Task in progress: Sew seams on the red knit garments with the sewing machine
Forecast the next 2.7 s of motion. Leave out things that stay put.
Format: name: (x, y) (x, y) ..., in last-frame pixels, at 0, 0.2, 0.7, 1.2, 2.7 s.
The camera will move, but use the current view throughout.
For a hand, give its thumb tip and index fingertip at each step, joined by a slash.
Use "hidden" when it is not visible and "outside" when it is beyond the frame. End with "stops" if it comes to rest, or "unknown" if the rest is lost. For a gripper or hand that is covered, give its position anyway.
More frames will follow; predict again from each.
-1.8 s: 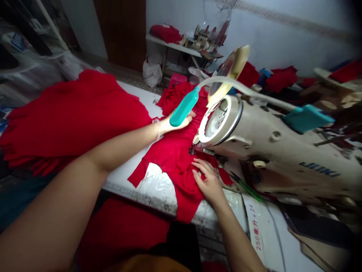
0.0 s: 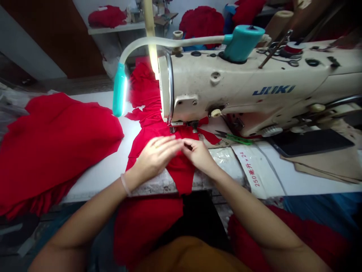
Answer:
red knit garment piece: (173, 157) (172, 152) (173, 151) stops
green thread snips: (236, 139) (236, 139) (236, 139) (236, 139) (200, 159)
left hand: (172, 155)/(182, 150) (168, 132)/(168, 131) (167, 126)/(166, 128) (178, 153)/(183, 147) (176, 143)/(178, 144)
right hand: (177, 144)/(175, 147) (178, 133)/(177, 135) (173, 126)/(175, 128) (184, 153)/(182, 158) (193, 143)/(192, 151)

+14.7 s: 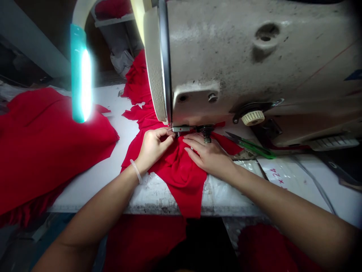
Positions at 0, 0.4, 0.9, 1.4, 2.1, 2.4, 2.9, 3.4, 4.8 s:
left hand: (174, 136)/(176, 137) (174, 135)/(176, 136) (174, 134)/(176, 136) (170, 137)/(176, 133) (166, 127)/(170, 132) (172, 129)/(170, 130) (163, 127)/(160, 129) (160, 126)/(161, 129) (173, 135)/(175, 132)

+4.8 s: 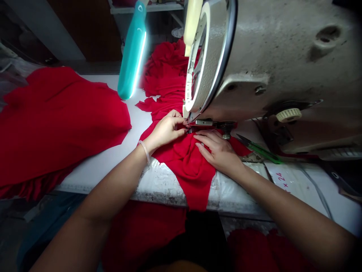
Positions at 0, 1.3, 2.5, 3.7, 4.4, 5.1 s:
left hand: (186, 130)/(188, 128) (177, 127)/(185, 125) (187, 127)/(189, 130) (183, 134)/(187, 134) (178, 137)/(189, 137) (184, 128)/(190, 125)
right hand: (197, 144)/(191, 138) (198, 144)/(191, 138) (198, 135)/(195, 131) (188, 135)/(188, 134) (188, 136)/(189, 132) (193, 137)/(192, 138)

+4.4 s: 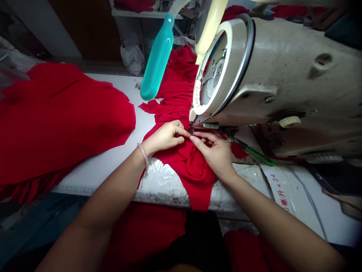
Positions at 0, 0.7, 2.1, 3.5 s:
left hand: (182, 139)/(193, 139) (187, 131)/(193, 128) (172, 116)/(165, 122) (204, 133)/(198, 133)
right hand: (193, 138)/(193, 134) (197, 139)/(195, 141) (216, 154)/(210, 154) (198, 146)/(193, 133)

